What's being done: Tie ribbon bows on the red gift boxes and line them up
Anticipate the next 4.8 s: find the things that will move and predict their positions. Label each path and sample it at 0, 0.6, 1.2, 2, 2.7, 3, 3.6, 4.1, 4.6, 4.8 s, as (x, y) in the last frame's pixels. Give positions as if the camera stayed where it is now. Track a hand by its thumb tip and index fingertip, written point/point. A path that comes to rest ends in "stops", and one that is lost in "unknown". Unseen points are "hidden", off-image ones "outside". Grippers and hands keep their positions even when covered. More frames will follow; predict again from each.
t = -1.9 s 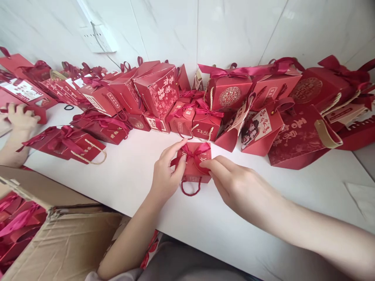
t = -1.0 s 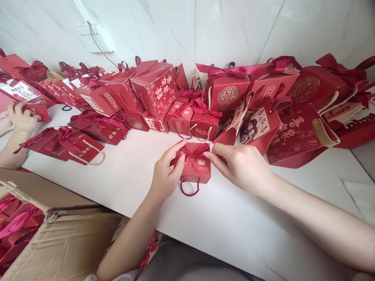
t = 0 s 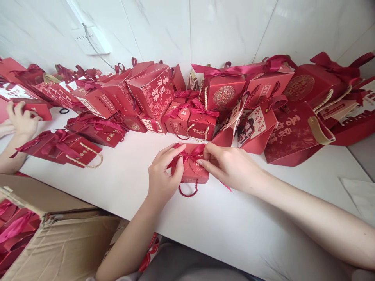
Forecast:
left hand: (180, 160)/(185, 146) (181, 160)/(183, 145) (183, 162)/(180, 138) (172, 157)/(175, 152) (183, 152)/(175, 156) (180, 152)/(168, 156) (186, 157)/(173, 159) (188, 157)/(175, 160) (184, 155)/(180, 156) (182, 161)/(177, 162)
right hand: (203, 161)/(210, 162) (204, 166)/(216, 166) (208, 169)/(199, 170) (206, 167)/(194, 165) (193, 169)/(185, 157) (192, 168)/(185, 155) (195, 169)/(189, 160) (198, 167)/(193, 166) (200, 163)/(196, 158) (204, 156)/(222, 166)

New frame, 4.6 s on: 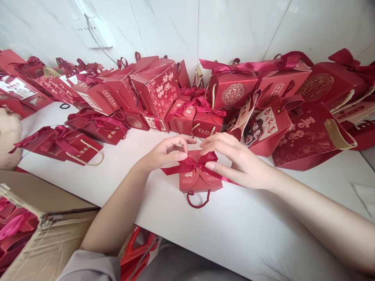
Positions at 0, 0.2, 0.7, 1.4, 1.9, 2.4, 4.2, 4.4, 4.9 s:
left hand: (190, 156)/(185, 156) (188, 162)/(182, 163) (188, 160)/(177, 169) (191, 156)/(176, 162) stops
right hand: (208, 165)/(204, 160) (211, 158)/(230, 168) (216, 182)/(234, 188) (219, 189)/(231, 191) (214, 160)/(214, 162) (206, 165)/(217, 176) (206, 149)/(213, 165) (210, 145)/(210, 162) (208, 156)/(205, 146)

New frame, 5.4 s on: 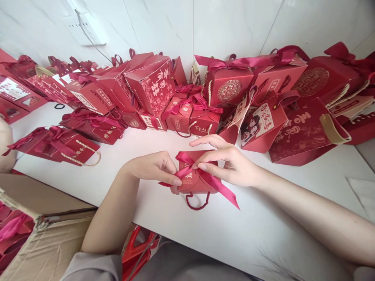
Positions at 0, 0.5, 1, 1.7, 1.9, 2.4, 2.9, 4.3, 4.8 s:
left hand: (183, 186)/(180, 196) (185, 200)/(179, 211) (180, 155)/(184, 150) (188, 154)/(175, 164) (187, 154)/(176, 164) (181, 153)/(179, 162) (183, 153)/(172, 156) (193, 155)/(192, 151) (174, 135)/(170, 134)
right hand: (201, 168)/(195, 170) (201, 167)/(195, 167) (204, 156)/(203, 157) (195, 164)/(197, 167) (195, 164)/(197, 167) (202, 145)/(199, 155) (209, 143)/(203, 151) (213, 144)/(205, 141) (202, 198)/(192, 141)

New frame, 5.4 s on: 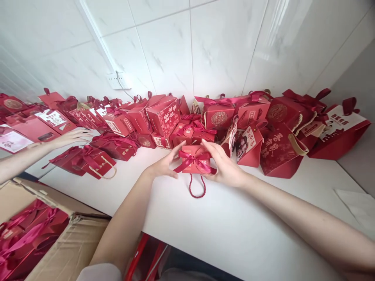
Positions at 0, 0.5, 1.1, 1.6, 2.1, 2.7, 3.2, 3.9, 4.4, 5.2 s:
small red gift box with ribbon bow and cord handle: (195, 159) (191, 157) (187, 151) (197, 159) (190, 152) (188, 151) (189, 151) (194, 152) stops
left hand: (180, 176)/(187, 143) (184, 162)/(181, 140) (182, 171)/(175, 143) (186, 179)/(183, 144) (184, 172)/(181, 141) (182, 169)/(180, 142) (186, 171)/(181, 145) (188, 170)/(182, 140) stops
right hand: (203, 173)/(203, 140) (214, 155)/(213, 141) (201, 174)/(201, 152) (203, 176)/(205, 148) (204, 172)/(209, 154) (209, 165)/(207, 178) (208, 159)/(205, 174) (199, 185)/(183, 177) (200, 197)/(182, 178) (200, 195)/(190, 195)

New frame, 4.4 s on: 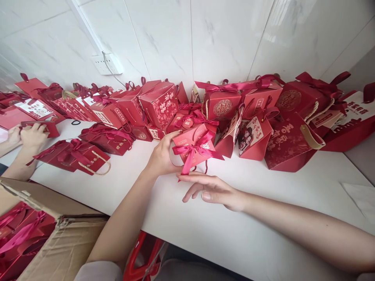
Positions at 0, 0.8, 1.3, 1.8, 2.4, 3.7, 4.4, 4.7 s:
small red gift box with ribbon bow and cord handle: (193, 148) (194, 147) (199, 146) (192, 148) (195, 156) stops
left hand: (188, 167)/(179, 133) (189, 167)/(179, 133) (193, 168)/(186, 139) (186, 168)/(183, 139) (182, 158)/(189, 142) (175, 148)/(177, 140) (171, 140)/(175, 143) (161, 139)/(168, 150)
right hand: (201, 198)/(181, 177) (201, 195)/(190, 195) (199, 191)/(182, 191) (204, 183)/(209, 168) (201, 165)/(196, 147) (202, 162)/(197, 147) stops

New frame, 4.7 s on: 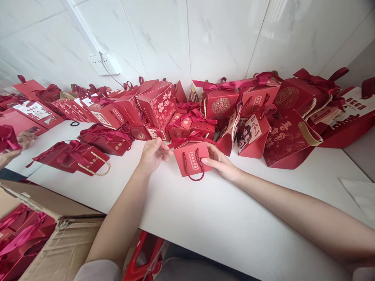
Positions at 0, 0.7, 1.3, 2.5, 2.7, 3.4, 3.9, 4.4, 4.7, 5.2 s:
small red gift box with ribbon bow and cord handle: (193, 157) (191, 157) (190, 160) (183, 157) (183, 156) (185, 154) (181, 148) (188, 151) (188, 151) (188, 146)
left hand: (159, 138)/(166, 150) (172, 170)/(174, 171) (170, 155)/(170, 164) (175, 170)/(177, 138) (172, 168)/(171, 137) (175, 169)/(178, 136) (174, 160)/(172, 133) (174, 141)/(179, 137) (175, 141)/(180, 138) (170, 136)/(180, 139)
right hand: (201, 159)/(197, 146) (201, 162)/(197, 145) (201, 164)/(196, 143) (204, 164)/(199, 152) (207, 151)/(203, 162) (205, 164)/(201, 169) (200, 162)/(201, 167) (200, 165)/(194, 147) (200, 164)/(195, 145) (204, 156)/(202, 135)

